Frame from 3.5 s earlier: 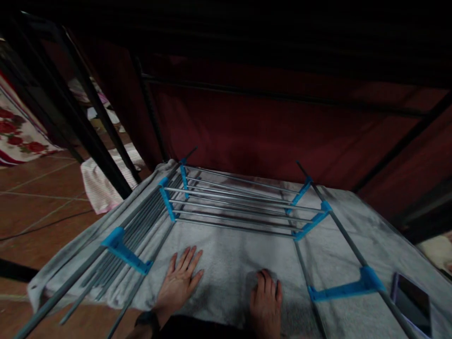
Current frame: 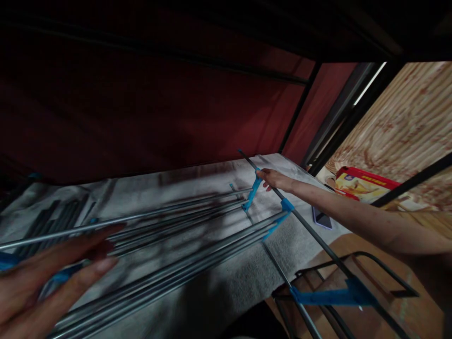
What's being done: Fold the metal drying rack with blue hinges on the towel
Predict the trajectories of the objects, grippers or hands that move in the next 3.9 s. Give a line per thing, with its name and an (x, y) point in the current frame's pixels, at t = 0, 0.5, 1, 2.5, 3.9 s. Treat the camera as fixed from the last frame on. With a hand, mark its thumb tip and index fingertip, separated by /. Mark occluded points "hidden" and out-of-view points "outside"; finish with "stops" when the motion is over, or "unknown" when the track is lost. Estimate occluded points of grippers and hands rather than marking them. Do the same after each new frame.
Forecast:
metal rack with blue connectors: (187, 259) (194, 253) (200, 254) (204, 253) (188, 267)
right hand: (256, 173)/(258, 178) (256, 171)/(254, 178) (254, 171)/(253, 178) (251, 169)/(249, 180) (252, 174)/(249, 181)

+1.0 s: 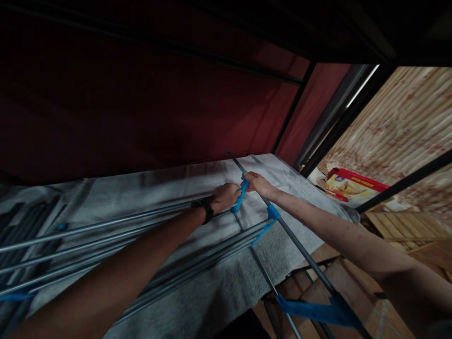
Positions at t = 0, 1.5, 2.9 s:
metal rack with blue connectors: (184, 262) (185, 261) (164, 280)

